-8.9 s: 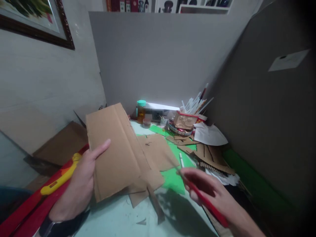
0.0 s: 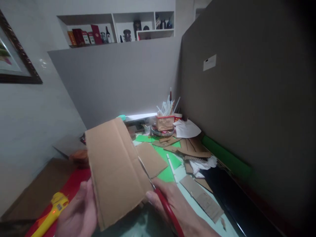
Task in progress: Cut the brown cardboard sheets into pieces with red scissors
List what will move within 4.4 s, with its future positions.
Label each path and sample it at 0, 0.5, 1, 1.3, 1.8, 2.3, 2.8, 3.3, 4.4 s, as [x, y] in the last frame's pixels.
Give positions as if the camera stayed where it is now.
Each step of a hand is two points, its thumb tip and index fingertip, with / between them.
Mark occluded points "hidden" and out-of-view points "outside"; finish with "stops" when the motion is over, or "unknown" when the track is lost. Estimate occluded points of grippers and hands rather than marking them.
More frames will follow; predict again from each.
large brown cardboard sheet: hidden [112, 183] [114, 185] [111, 185] [114, 188] [115, 188] [115, 188] [118, 189] [118, 189]
red-handled scissors: [158, 191] [153, 197] [150, 195] [151, 198] [152, 198] [152, 197] stops
right hand: [145, 191]/[154, 202] [137, 205]/[141, 203] [134, 207]/[139, 206] [137, 207]/[147, 209] [142, 202]/[153, 210] [141, 200]/[154, 209] [140, 200]/[150, 209] [140, 200]/[151, 209] [139, 195]/[145, 209]

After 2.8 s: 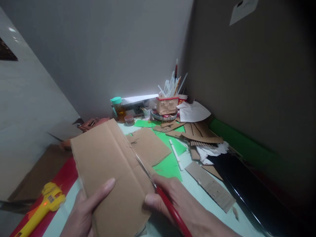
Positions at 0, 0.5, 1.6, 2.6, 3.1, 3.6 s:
large brown cardboard sheet: [112, 179] [115, 181] [115, 181] hidden hidden [121, 183]
left hand: [122, 185]/[107, 169] [125, 182]/[114, 166] [125, 184]/[110, 168] unknown
right hand: [143, 197]/[155, 206] [142, 196]/[155, 206] [141, 191]/[148, 204] [143, 192]/[152, 204] [142, 192]/[150, 203] [144, 188]/[157, 202]

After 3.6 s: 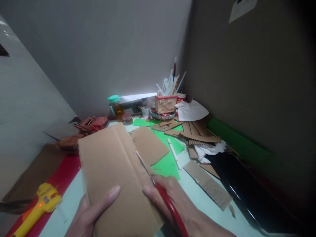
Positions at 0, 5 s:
large brown cardboard sheet: [118, 183] [117, 190]
left hand: [124, 194]/[109, 171] [115, 191]/[108, 170]
right hand: [141, 188]/[154, 201] [139, 188]/[146, 197]

